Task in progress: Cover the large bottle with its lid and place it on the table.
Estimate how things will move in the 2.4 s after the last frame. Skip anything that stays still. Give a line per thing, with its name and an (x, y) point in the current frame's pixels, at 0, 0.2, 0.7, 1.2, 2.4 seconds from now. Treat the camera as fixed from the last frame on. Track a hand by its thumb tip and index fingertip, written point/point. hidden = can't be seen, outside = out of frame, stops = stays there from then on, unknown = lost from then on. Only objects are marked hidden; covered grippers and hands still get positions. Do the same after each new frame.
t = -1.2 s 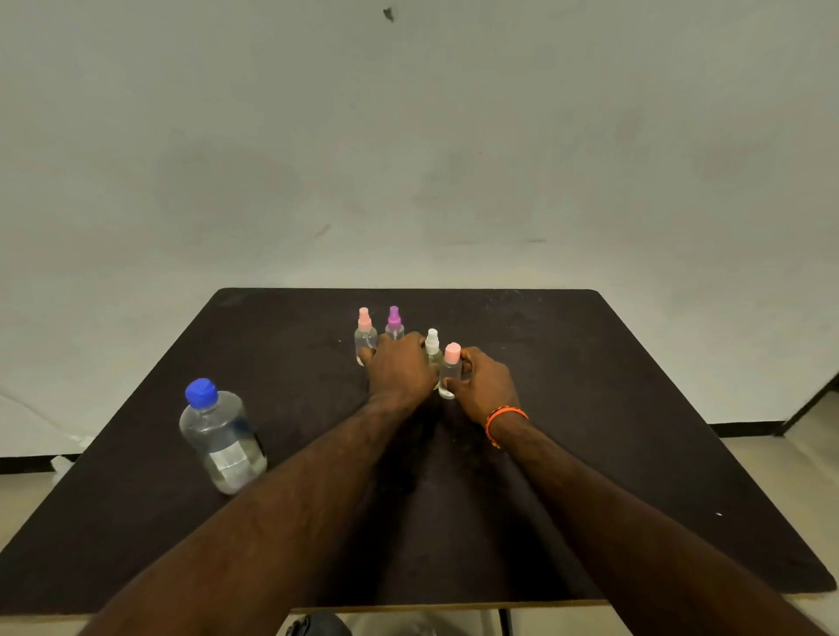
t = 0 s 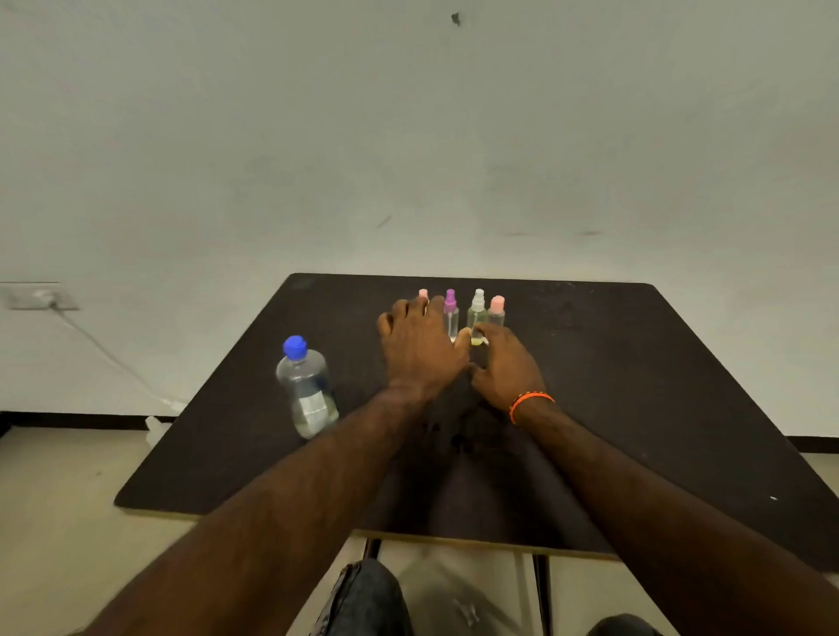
large clear bottle with blue cap: (305, 388) (305, 388) (305, 388) (335, 381) (562, 337)
left hand: (464, 329)/(439, 304) (430, 346)/(402, 325) (319, 390)/(264, 341) (343, 385)/(322, 356) (568, 347)/(547, 316)
right hand: (466, 371)/(471, 334) (412, 408)/(422, 359) (315, 429)/(351, 354) (331, 405)/(356, 358) (557, 353)/(579, 321)

